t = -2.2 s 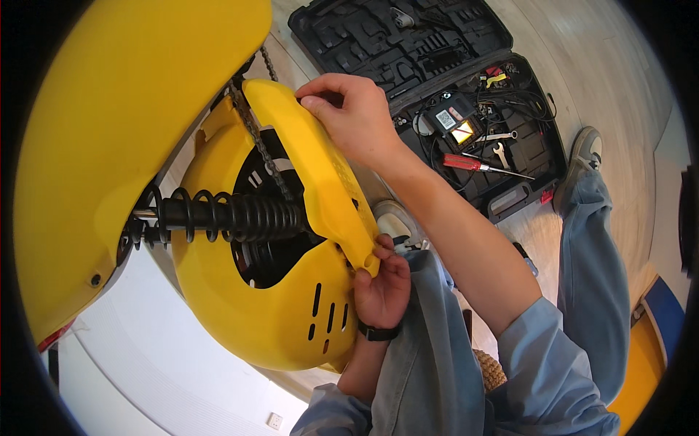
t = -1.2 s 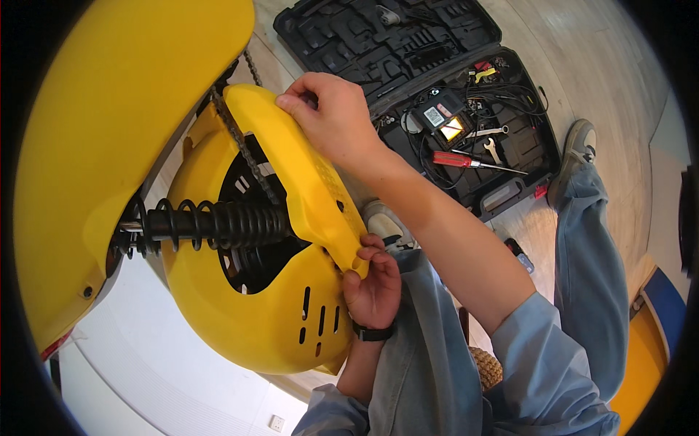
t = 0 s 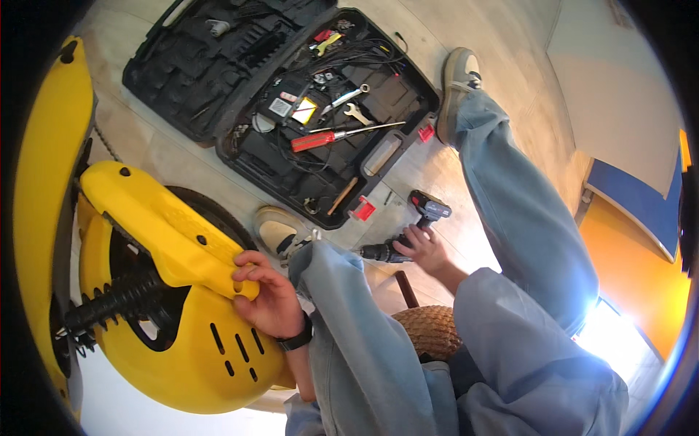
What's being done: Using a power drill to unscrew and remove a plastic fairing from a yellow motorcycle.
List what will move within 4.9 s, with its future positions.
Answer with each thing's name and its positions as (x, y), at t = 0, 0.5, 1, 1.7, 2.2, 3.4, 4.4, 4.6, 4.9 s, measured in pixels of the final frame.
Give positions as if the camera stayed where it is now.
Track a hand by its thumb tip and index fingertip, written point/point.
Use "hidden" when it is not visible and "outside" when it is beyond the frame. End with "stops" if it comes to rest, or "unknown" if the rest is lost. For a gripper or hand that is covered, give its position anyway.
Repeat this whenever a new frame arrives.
black and red cordless drill: (402, 240) (424, 254) (338, 143) (403, 249) (420, 217) stops
left hand: (237, 302)/(232, 264) (247, 299)/(245, 258) (247, 300)/(245, 261) (244, 302)/(239, 264) (242, 304)/(236, 271) (198, 281)/(161, 212) (191, 299)/(173, 239) (191, 296)/(180, 236) (190, 305)/(174, 237)
right hand: (414, 247)/(403, 239) (444, 256)/(415, 237) (355, 194)/(352, 145) (418, 248)/(401, 237) (222, 277)/(188, 205) (216, 294)/(173, 217) (223, 296)/(192, 231) (221, 291)/(189, 227) (227, 106)/(226, 105)

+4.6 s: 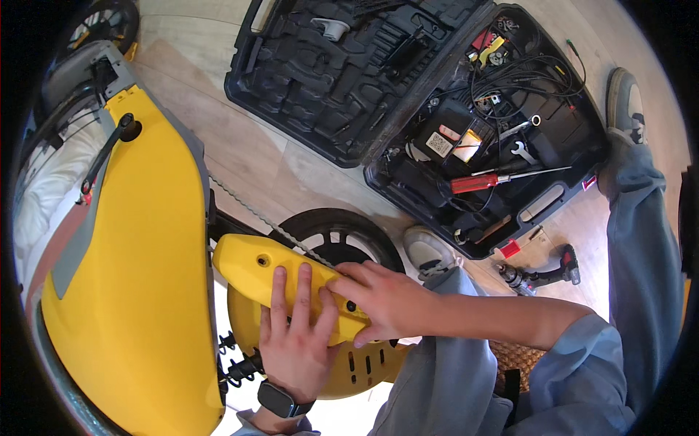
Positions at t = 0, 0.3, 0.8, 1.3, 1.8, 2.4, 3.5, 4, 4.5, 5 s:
black and red cordless drill: (535, 276) (535, 276) (535, 276) (535, 276) (535, 276) (535, 276) (531, 274) (530, 290) (401, 193) (370, 212)
small black screw: hidden hidden hidden (249, 249) (260, 259) hidden (260, 260) stops
right hand: (359, 334)/(335, 286) (365, 152)/(363, 147) (359, 116)/(354, 111) (266, 248)/(256, 239) (273, 254)/(263, 245) (269, 248)/(271, 237) (545, 289)/(537, 279) (531, 305)/(528, 271) (428, 262)/(413, 256) (385, 257)/(376, 261)

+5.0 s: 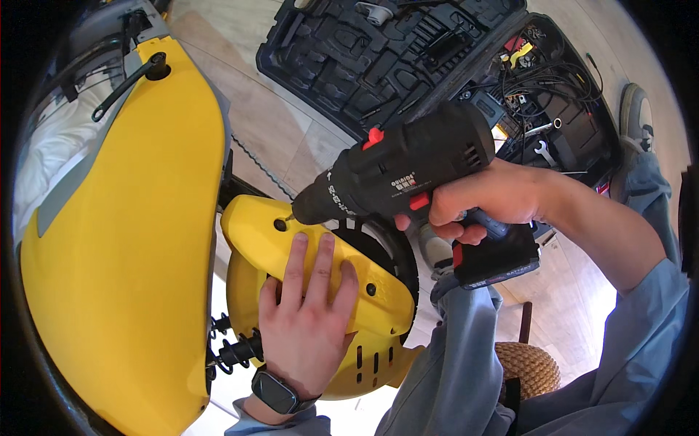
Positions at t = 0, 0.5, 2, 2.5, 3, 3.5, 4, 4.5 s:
black and red cordless drill: (415, 174) (397, 175) (370, 138) (370, 145) (388, 153) (439, 171) (430, 182) (433, 193)
right hand: (433, 219)/(416, 230) (421, 220)/(408, 229) (396, 195)/(395, 201) (392, 200)/(399, 205) (399, 205)/(396, 210) (409, 210)/(403, 220) (410, 215)/(406, 224) (403, 214)/(403, 222)

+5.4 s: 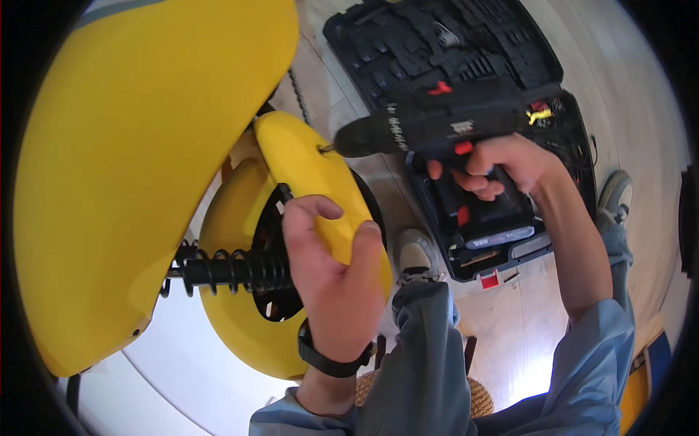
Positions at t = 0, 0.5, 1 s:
yellow plastic chain guard fairing: (322, 196) (338, 171) (343, 156)
black and red cordless drill: (459, 129) (473, 117) (470, 110)
left hand: (366, 228)/(336, 211) (409, 215)/(383, 213) (409, 199)/(386, 197)
right hand: (475, 170)/(446, 177) (504, 156)/(467, 162) (509, 144)/(473, 151)

